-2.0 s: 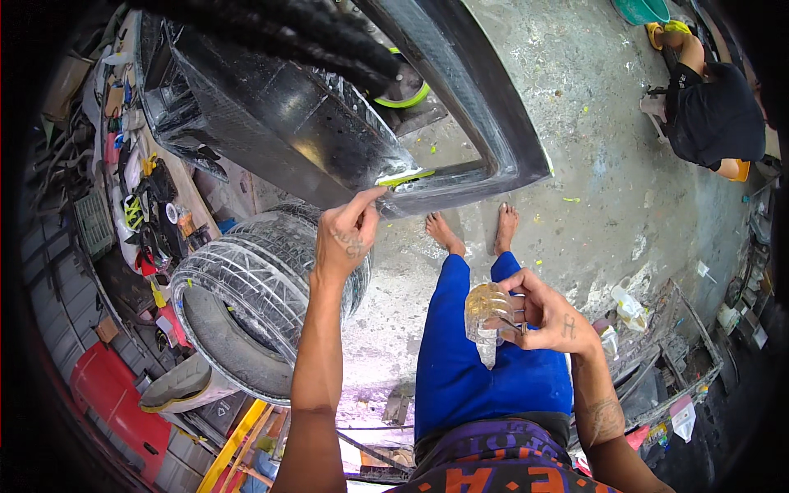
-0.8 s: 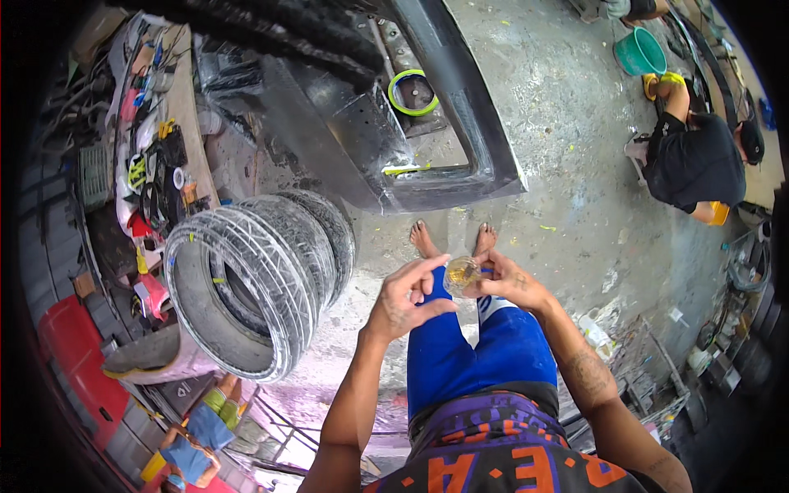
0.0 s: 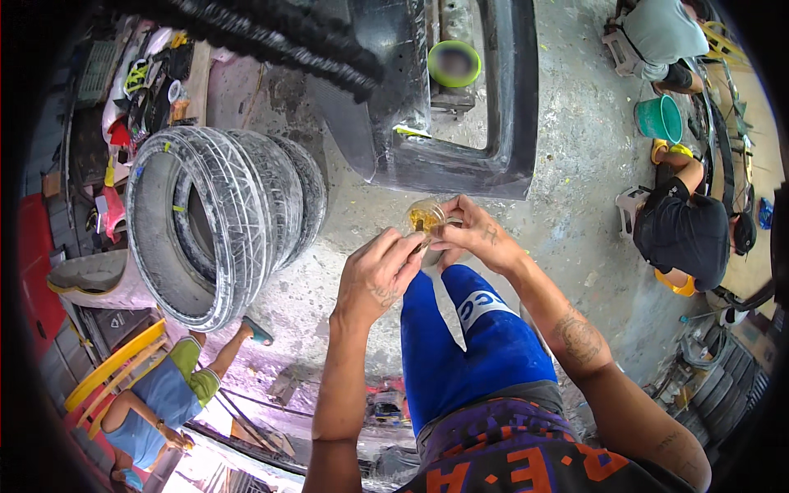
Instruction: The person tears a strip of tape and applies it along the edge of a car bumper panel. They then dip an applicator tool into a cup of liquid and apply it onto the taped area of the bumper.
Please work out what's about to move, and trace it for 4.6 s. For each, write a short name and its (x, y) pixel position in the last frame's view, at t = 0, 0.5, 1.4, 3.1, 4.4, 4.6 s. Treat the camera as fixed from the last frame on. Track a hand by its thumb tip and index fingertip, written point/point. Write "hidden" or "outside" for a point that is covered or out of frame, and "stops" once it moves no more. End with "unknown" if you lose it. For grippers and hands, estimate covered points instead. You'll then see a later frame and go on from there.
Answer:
small clear plastic cup: (425, 218) (419, 200) (441, 189) (468, 214) stops
thin flat metal applicator: (424, 242) (397, 229) (402, 206) (387, 147) (399, 144) (393, 145)
left hand: (415, 255)/(418, 237) (380, 262)/(391, 248) (384, 206)/(389, 198) (375, 149)/(375, 143) stops
right hand: (439, 232)/(442, 218) (432, 203)/(434, 196) (454, 192)/(455, 185) (484, 218)/(479, 208) (486, 225)/(480, 211) (485, 226)/(479, 212)

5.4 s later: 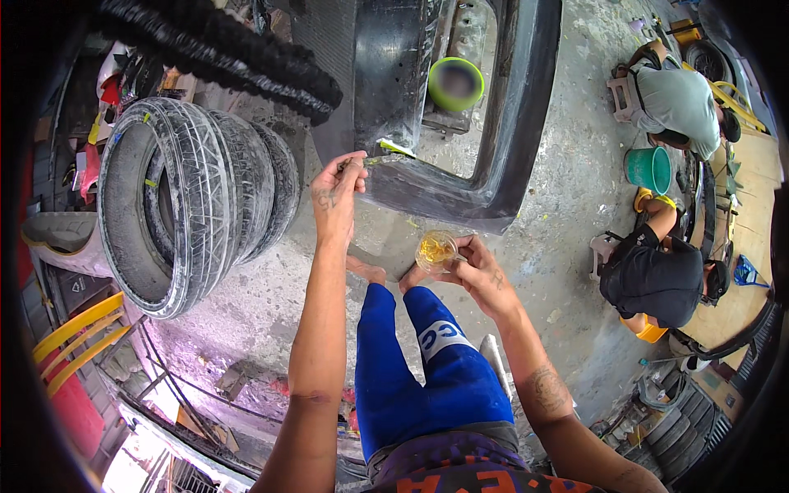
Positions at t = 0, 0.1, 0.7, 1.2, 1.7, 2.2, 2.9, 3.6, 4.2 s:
small clear plastic cup: (435, 251) (434, 252) (426, 248) (460, 266) (454, 268) (431, 259) (430, 257) (480, 281) (579, 336)
thin flat metal applicator: (380, 160) (381, 160) (413, 257) (425, 277) (368, 152) (393, 162) (387, 156) (436, 133) (630, 239)
left hand: (359, 159)/(363, 154) (360, 159)/(364, 155) (380, 277)/(387, 257) (395, 297)/(416, 279) (342, 161)/(348, 150) (371, 168)/(382, 159) (368, 161)/(378, 153) (408, 104)/(412, 103) (633, 244)/(627, 235)
right hand: (452, 263)/(448, 245) (450, 264)/(446, 246) (436, 265)/(439, 247) (468, 279)/(471, 263) (460, 284)/(466, 267) (437, 278)/(445, 259) (436, 273)/(445, 257) (486, 301)/(492, 282) (586, 347)/(585, 334)

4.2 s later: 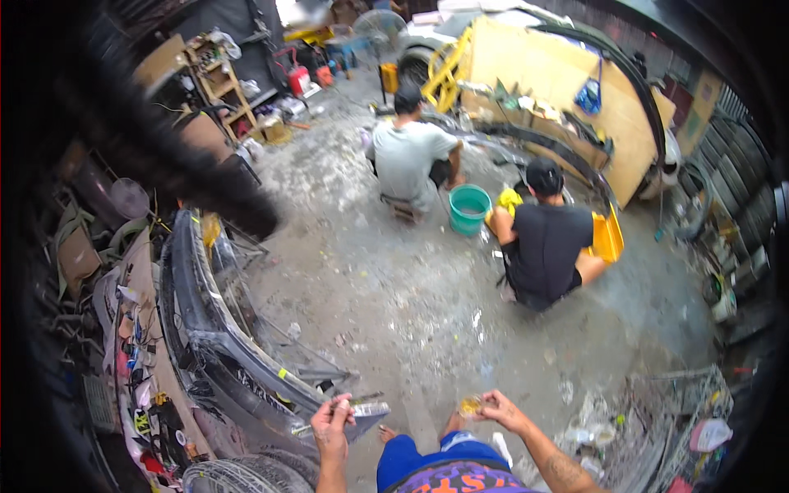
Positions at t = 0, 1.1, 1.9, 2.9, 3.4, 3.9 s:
small clear plastic cup: (470, 408) (426, 319) hidden (381, 207) (379, 202) (375, 203)
thin flat metal applicator: (345, 399) (411, 307) (414, 245) (387, 204) (384, 199) (381, 198)
left hand: (343, 402)/(346, 397) (401, 301)/(403, 298) (417, 235)/(415, 224) unknown
right hand: (479, 408)/(481, 398) (434, 314)/(438, 313) (414, 256)/(416, 262) (389, 203)/(390, 208) (387, 198)/(387, 203) (382, 198)/(381, 198)

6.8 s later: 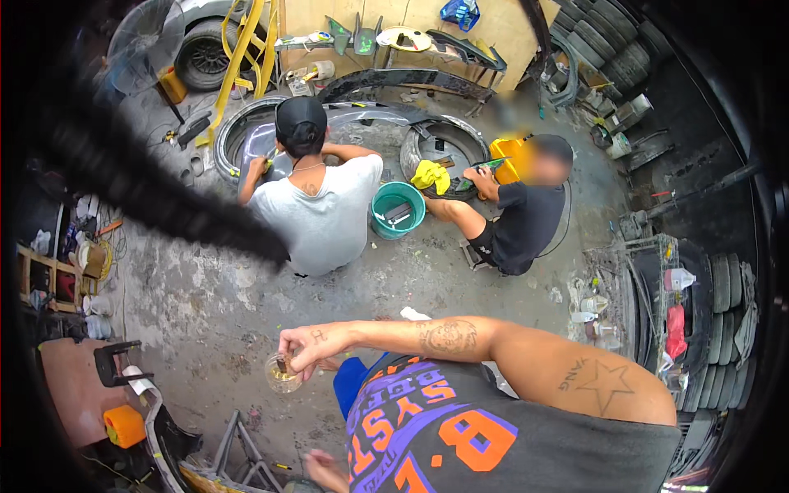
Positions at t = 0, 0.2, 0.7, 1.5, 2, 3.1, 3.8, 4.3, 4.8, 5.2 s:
small clear plastic cup: (284, 372) (273, 377) (290, 348) (271, 341) (224, 332) (113, 319) (80, 362) (89, 414) (128, 475) outside
thin flat metal applicator: (282, 365) (274, 369) (294, 343) (274, 335) (226, 326) (105, 317) (77, 362) (86, 416) (126, 475) outside
left hand: (295, 452)/(299, 448) (142, 428)/(125, 393) unknown
right hand: (294, 377)/(288, 362) (283, 374)/(279, 362) (303, 353)/(299, 337) (278, 342)/(278, 329) (229, 327)/(231, 318) (106, 312)/(113, 316) (74, 356)/(79, 361) (84, 413)/(90, 417) (126, 477)/(130, 477) outside

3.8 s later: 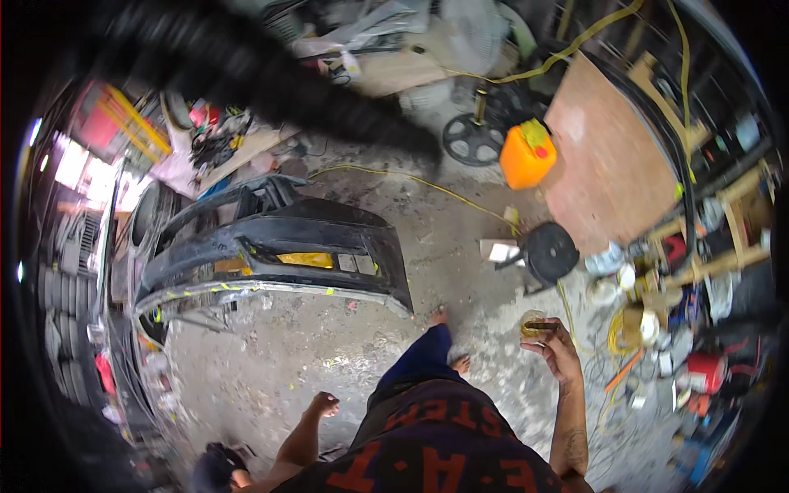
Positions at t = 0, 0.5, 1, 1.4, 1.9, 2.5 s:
small clear plastic cup: (534, 327) (527, 202) (462, 112) (418, 97) (396, 92) (403, 95)
thin flat metal applicator: (540, 325) (533, 192) (465, 108) (419, 94) (397, 89) (404, 93)
left hand: (339, 397)/(338, 401) (414, 258)/(416, 259) (405, 299)/(405, 305) (394, 236)/(398, 242) (358, 192)/(363, 196) (351, 119)/(353, 125)
right hand: (546, 335)/(542, 321) (536, 198)/(524, 196) (463, 106)/(460, 109) (423, 90)/(422, 93) (397, 89)/(399, 90) (409, 94)/(412, 95)

